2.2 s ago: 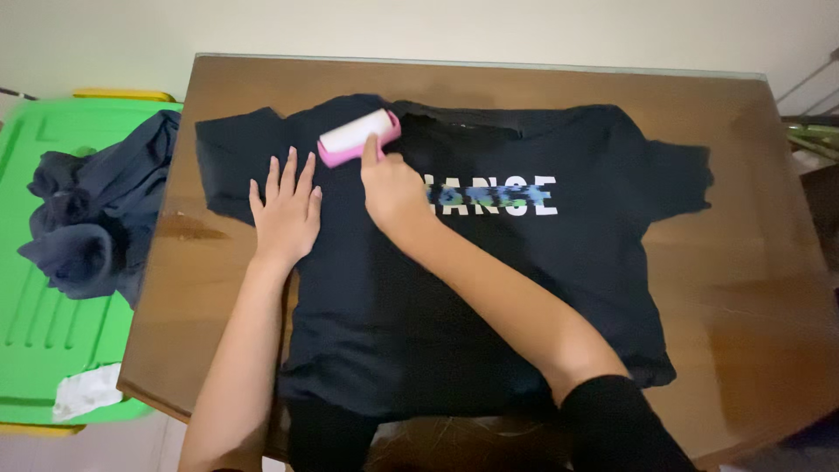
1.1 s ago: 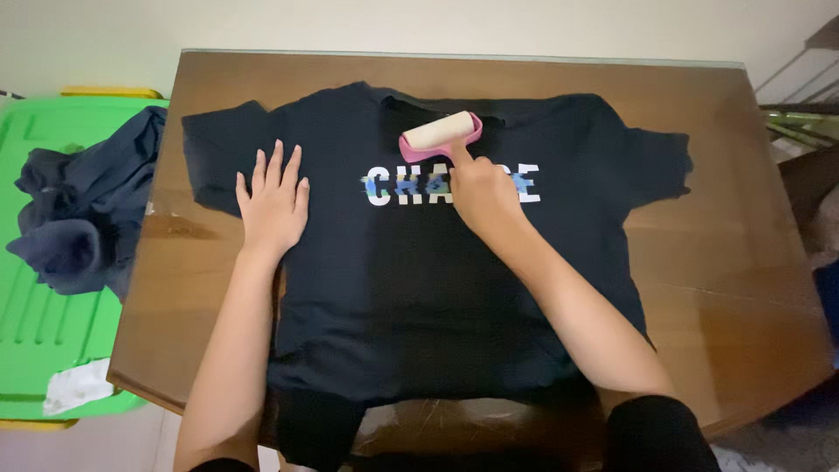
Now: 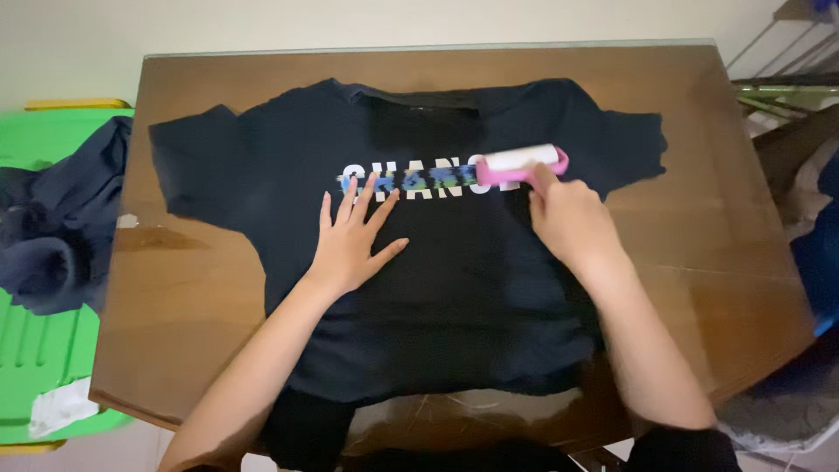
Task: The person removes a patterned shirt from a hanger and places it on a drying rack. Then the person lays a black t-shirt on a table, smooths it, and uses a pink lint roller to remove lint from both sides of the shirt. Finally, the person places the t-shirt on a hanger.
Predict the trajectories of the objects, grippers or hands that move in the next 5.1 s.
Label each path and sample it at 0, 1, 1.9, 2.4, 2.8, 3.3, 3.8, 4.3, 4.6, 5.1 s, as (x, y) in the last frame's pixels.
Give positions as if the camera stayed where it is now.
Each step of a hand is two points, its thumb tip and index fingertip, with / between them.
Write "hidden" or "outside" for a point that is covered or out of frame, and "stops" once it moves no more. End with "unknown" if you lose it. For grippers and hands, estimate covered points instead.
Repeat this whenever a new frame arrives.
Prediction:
pink lint roller: (527, 174) (584, 211) (462, 241) (479, 237) (505, 238) (557, 190) (554, 147) (550, 108) (577, 177) (686, 241)
left hand: (404, 243)/(395, 193) (404, 245)/(394, 194) (360, 254)/(348, 206) (360, 252)/(347, 204) (362, 252)/(348, 204) (361, 252)/(348, 204) (362, 253)/(348, 206) (362, 253)/(348, 207) (360, 251)/(347, 205) (354, 251)/(343, 205)
right hand: (535, 195)/(539, 177) (608, 243)/(599, 205) (514, 223)/(461, 227) (533, 226)/(480, 224) (563, 236)/(507, 226) (568, 223)/(564, 197) (570, 175)/(568, 155) (554, 149)/(557, 101) (600, 214)/(587, 168) (681, 280)/(704, 239)

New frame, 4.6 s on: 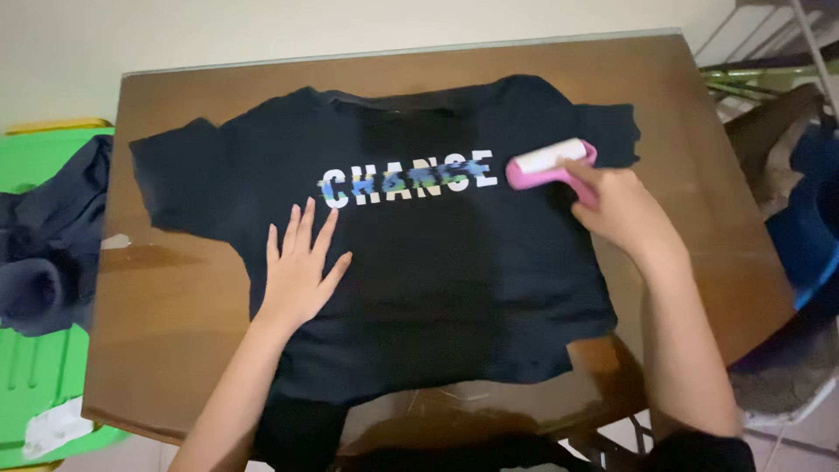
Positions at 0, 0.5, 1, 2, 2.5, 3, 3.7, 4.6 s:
pink lint roller: (557, 172) (666, 230) (697, 227) (689, 226) stops
pink wire hanger: hidden hidden hidden outside outside outside (713, 193) (481, 88)
left hand: (347, 256)/(332, 210) (342, 256)/(328, 211) (466, 281)/(472, 223) (616, 341)/(659, 300) (613, 341)/(659, 307) (534, 254)/(557, 212) (369, 138)/(384, 112) (323, 110)/(326, 100)
right hand: (582, 207)/(566, 162) (661, 267)/(681, 226) (676, 257)/(731, 223) outside outside outside (719, 190)/(719, 196) (477, 55)/(478, 61)

